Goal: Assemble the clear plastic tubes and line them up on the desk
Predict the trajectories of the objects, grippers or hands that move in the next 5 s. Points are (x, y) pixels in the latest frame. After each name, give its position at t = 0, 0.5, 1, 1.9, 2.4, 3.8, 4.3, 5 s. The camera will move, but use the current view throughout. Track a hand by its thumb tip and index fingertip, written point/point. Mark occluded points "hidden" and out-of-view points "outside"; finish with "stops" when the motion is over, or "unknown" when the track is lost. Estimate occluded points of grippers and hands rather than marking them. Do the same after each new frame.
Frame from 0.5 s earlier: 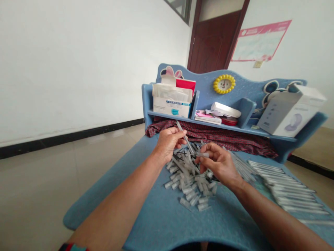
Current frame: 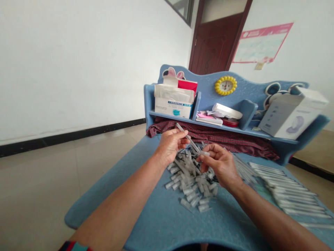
clear plastic pen tube: (188, 137) (189, 137) (190, 140) (192, 137) (195, 140) hidden hidden hidden
left hand: (189, 133)/(186, 135) (188, 131)/(185, 133) (190, 134)/(188, 135) (194, 133)/(192, 134) (202, 136)/(195, 142) (210, 150)/(201, 158) (208, 151)/(199, 158) (201, 149)/(194, 156)
right hand: (200, 156)/(205, 153) (201, 153)/(204, 152) (202, 156)/(200, 154) (203, 151)/(206, 156) (202, 162)/(192, 153) (287, 173)/(278, 173) (250, 175)/(248, 175) (208, 181)/(210, 181)

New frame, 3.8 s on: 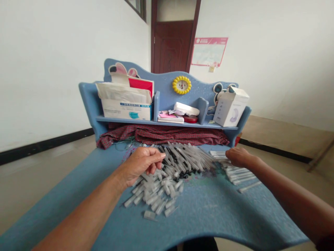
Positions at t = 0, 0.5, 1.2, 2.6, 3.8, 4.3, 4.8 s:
left hand: (169, 156)/(161, 165) (167, 156)/(159, 166) (160, 156)/(154, 165) (150, 167)/(153, 167) (146, 166)/(145, 167) (137, 162)/(138, 164) (139, 164)/(141, 165)
right hand: (234, 157)/(229, 159) (209, 167)/(208, 167) (173, 186)/(176, 186) (166, 170)/(171, 174) (158, 167)/(162, 170) (175, 150)/(177, 154) (178, 144)/(181, 148)

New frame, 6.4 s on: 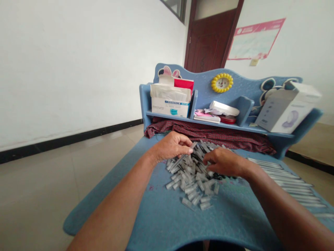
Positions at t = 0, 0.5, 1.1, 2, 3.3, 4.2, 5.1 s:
clear plastic pen tube: hidden hidden hidden (199, 146) (199, 150) (200, 155) (200, 154)
left hand: (194, 153)/(193, 153) (195, 155)/(193, 155) (195, 156)/(194, 155) (195, 157)/(194, 157) (197, 160)/(195, 160) (195, 165)/(195, 166) (196, 163)/(196, 164)
right hand: (210, 167)/(206, 168) (202, 172)/(198, 173) (201, 160)/(196, 159) (203, 146)/(198, 151) (200, 151)/(201, 158) (202, 158)/(202, 162) (201, 156)/(204, 161)

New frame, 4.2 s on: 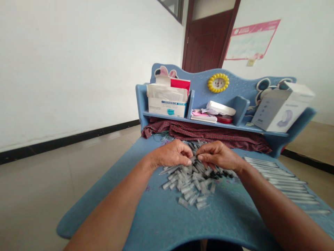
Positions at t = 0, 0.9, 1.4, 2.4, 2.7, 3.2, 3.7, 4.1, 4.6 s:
clear plastic pen tube: (196, 155) (196, 154) (198, 149) (199, 145) stops
left hand: (191, 166)/(192, 166) (192, 163)/(192, 164) (192, 157)/(191, 160) (195, 151)/(193, 152) (194, 150)/(191, 152) (193, 148)/(191, 151) (195, 151)/(191, 154) stops
right hand: (198, 158)/(199, 162) (197, 156)/(200, 161) (198, 150)/(208, 159) (202, 143)/(209, 153) (202, 143)/(211, 154) (201, 140)/(207, 153) (201, 142)/(210, 153) (204, 138)/(207, 150) (202, 139)/(208, 154)

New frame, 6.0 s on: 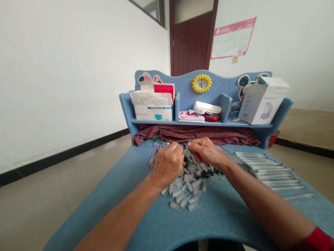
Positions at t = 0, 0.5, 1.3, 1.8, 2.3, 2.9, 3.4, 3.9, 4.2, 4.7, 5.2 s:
clear plastic pen tube: (186, 149) (186, 148) (188, 147) (189, 147) (189, 148) (188, 148) (188, 149) (190, 147) (190, 147) (191, 143) (197, 145)
left hand: (182, 154)/(181, 159) (183, 155)/(179, 163) (185, 155)/(181, 161) (187, 156)/(184, 162) (188, 157)/(183, 163) (184, 155)/(181, 158) (183, 155)/(181, 157) (187, 155)/(184, 159) (188, 157)/(185, 162) (189, 154)/(187, 160) (183, 150)/(182, 159)
right hand: (187, 145)/(197, 156) (189, 141)/(197, 154) (192, 136)/(195, 149) (191, 135)/(195, 149) (189, 138)/(196, 151) (190, 140)/(197, 151) (190, 140)/(196, 152) (192, 135)/(198, 148) (193, 133)/(198, 147) (184, 147)/(188, 154) (193, 140)/(198, 145)

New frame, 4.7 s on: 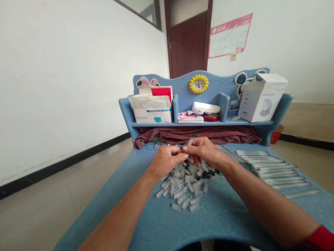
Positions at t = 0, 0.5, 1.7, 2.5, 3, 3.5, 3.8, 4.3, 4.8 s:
clear plastic pen tube: (189, 144) (195, 146) (196, 145) (198, 138) (197, 139) (197, 140) (196, 139) (193, 139) hidden
left hand: (188, 156)/(186, 161) (182, 152)/(182, 160) (189, 177)/(190, 178) (187, 159)/(186, 158) (187, 158)/(187, 159) (189, 158)/(188, 159) (190, 158)/(188, 159) (188, 154)/(186, 156) (194, 157)/(190, 165)
right hand: (182, 148)/(187, 155) (191, 141)/(196, 146) (193, 141)/(196, 145) (197, 131)/(199, 136) (195, 132)/(198, 136) (195, 132)/(198, 136) (194, 131)/(197, 138) (197, 139)/(194, 140) (224, 152)/(217, 153)

